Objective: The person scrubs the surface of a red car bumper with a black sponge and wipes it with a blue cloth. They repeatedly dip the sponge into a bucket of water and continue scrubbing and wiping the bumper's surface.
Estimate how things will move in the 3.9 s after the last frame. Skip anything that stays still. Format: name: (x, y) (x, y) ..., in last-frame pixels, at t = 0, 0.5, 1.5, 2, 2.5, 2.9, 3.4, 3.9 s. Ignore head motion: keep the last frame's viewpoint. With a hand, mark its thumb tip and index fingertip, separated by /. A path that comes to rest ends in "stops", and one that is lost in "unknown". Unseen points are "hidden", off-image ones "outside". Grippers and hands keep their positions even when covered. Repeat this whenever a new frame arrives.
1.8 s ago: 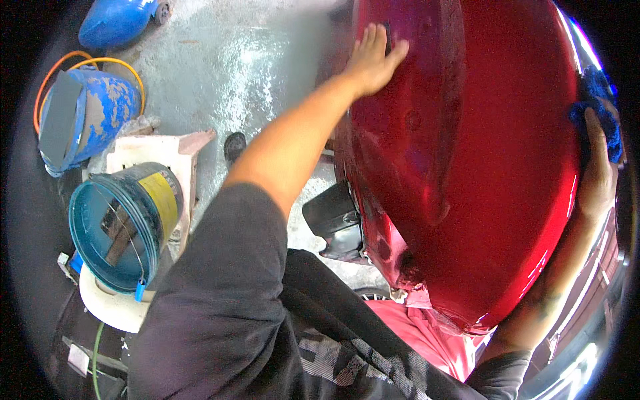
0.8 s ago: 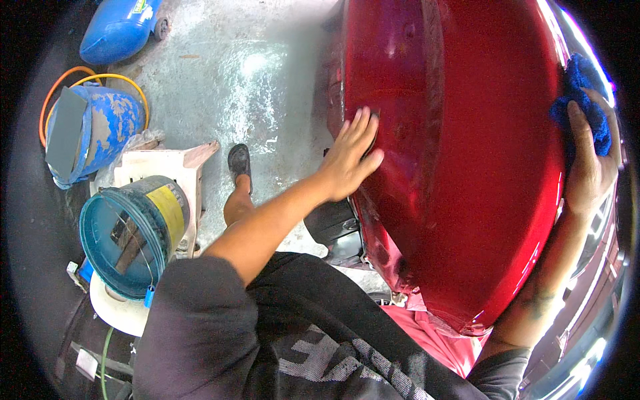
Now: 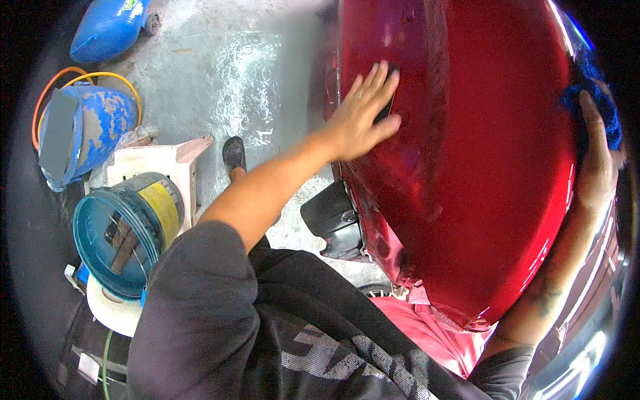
black sponge: (384, 90) (391, 88) (370, 111) (372, 133) (368, 109) (356, 112) (358, 122) (357, 139)
blue cloth: (594, 102) (594, 103) (586, 89) (588, 96) (588, 98) (589, 98) (587, 89) (585, 88)
left hand: (399, 122)/(396, 73) (402, 126)/(402, 75) (396, 146)/(375, 106) (380, 166)/(373, 125) (381, 132)/(367, 97) (371, 138)/(357, 101) (377, 145)/(361, 118) (379, 159)/(367, 134)
right hand: (583, 104)/(584, 85) (585, 118)/(583, 94) (578, 89)/(582, 75) (580, 93)/(584, 78) (581, 99)/(586, 85) (583, 99)/(585, 85) (579, 88)/(581, 74) (577, 80)/(580, 66)

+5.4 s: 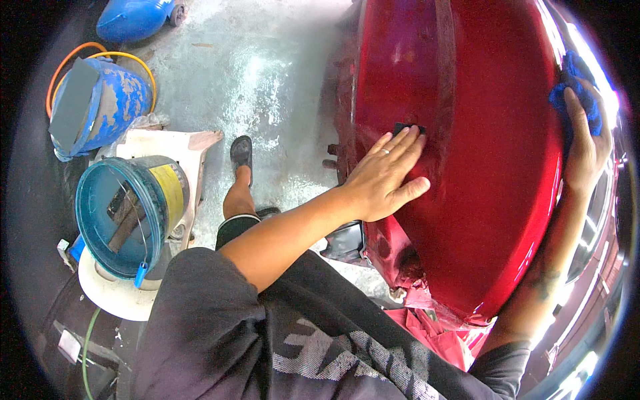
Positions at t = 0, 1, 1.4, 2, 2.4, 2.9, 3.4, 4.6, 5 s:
black sponge: (408, 135) (389, 130) (388, 127) (390, 100) (416, 90) (403, 92) (408, 82) (421, 51) (422, 57)
blue cloth: (576, 94) (574, 95) (576, 93) (582, 112) (583, 113) (583, 115) (578, 108) (572, 93) (577, 95)
left hand: (427, 187)/(420, 135) (406, 159)/(405, 133) (397, 157)/(394, 126) (392, 153)/(397, 108) (395, 150)/(421, 107) (404, 150)/(411, 102) (430, 119)/(417, 82) (441, 57)/(421, 41) (449, 72)/(424, 48)
right hand: (572, 94)/(574, 80) (567, 104)/(566, 79) (566, 97)/(573, 83) (576, 115)/(579, 96) (584, 116)/(583, 101) (579, 118)/(582, 103) (572, 110)/(578, 99) (562, 92)/(570, 85) (565, 102)/(570, 85)

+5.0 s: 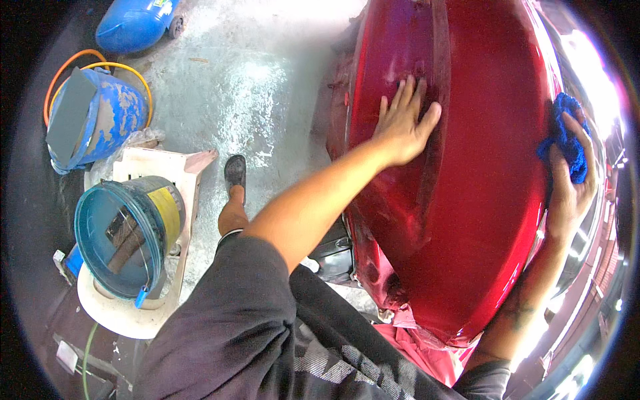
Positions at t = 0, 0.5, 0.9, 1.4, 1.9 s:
black sponge: (414, 94) (421, 136) (416, 111) (395, 83) hidden
blue cloth: (567, 136) (562, 102) (563, 90) (563, 82) (565, 96)
left hand: (440, 111)/(417, 83) (442, 160)/(423, 120) (442, 129)/(417, 98) (420, 107)/(399, 69) (420, 97)/(403, 65)
right hand: (553, 144)/(560, 124) (548, 103)/(565, 90) (542, 92)/(555, 76) (548, 82)/(564, 69) (553, 91)/(561, 92)

